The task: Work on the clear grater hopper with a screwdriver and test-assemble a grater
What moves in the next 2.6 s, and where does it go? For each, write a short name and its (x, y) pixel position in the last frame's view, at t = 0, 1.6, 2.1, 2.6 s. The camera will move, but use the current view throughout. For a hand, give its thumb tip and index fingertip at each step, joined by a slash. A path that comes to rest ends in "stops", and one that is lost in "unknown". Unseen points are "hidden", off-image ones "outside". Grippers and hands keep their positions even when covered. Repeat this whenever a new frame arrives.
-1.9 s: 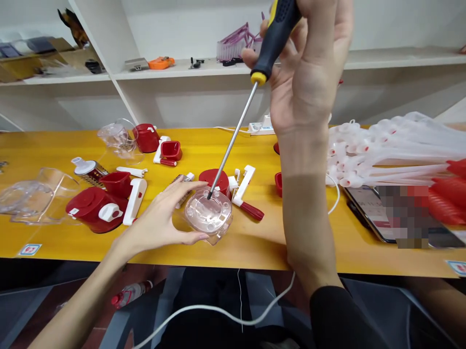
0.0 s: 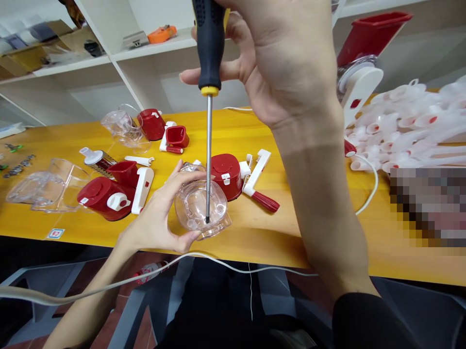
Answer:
black and yellow screwdriver: (210, 99) hidden (233, 84) (234, 91)
left hand: (200, 232)/(209, 176) (211, 227)/(197, 169) (212, 223)/(198, 175) (208, 219)/(196, 177)

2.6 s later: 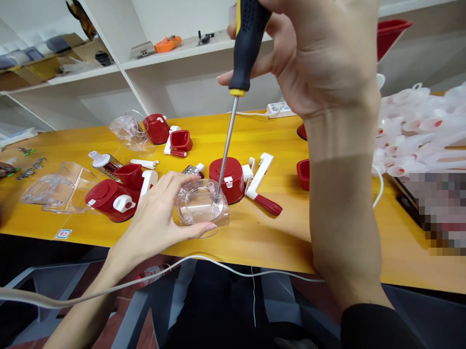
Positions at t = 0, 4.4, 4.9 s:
black and yellow screwdriver: (237, 98) (206, 102) (186, 111)
clear plastic grater hopper: (202, 206) (189, 199) (190, 208)
left hand: (211, 221)/(200, 180) (215, 227)/(163, 182) (202, 228)/(163, 203)

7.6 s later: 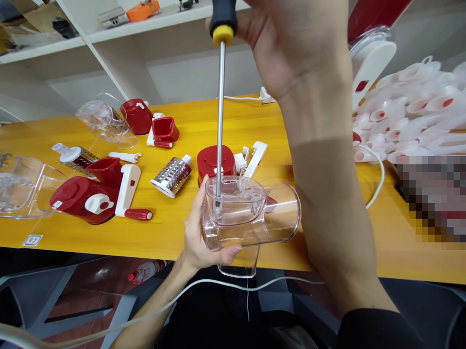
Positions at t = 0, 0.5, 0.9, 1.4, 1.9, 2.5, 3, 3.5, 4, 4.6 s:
black and yellow screwdriver: (222, 52) (218, 54) (219, 52) (215, 52) (211, 52) (208, 52) (210, 52) (213, 49) (208, 46) (207, 46)

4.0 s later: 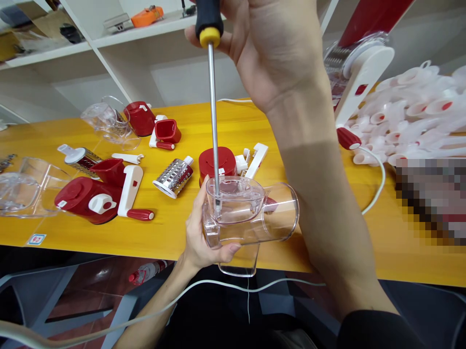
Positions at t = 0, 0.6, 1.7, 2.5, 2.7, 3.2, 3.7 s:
black and yellow screwdriver: (210, 53) (209, 53) (220, 58) (217, 60) (215, 58) (219, 57) (219, 60)

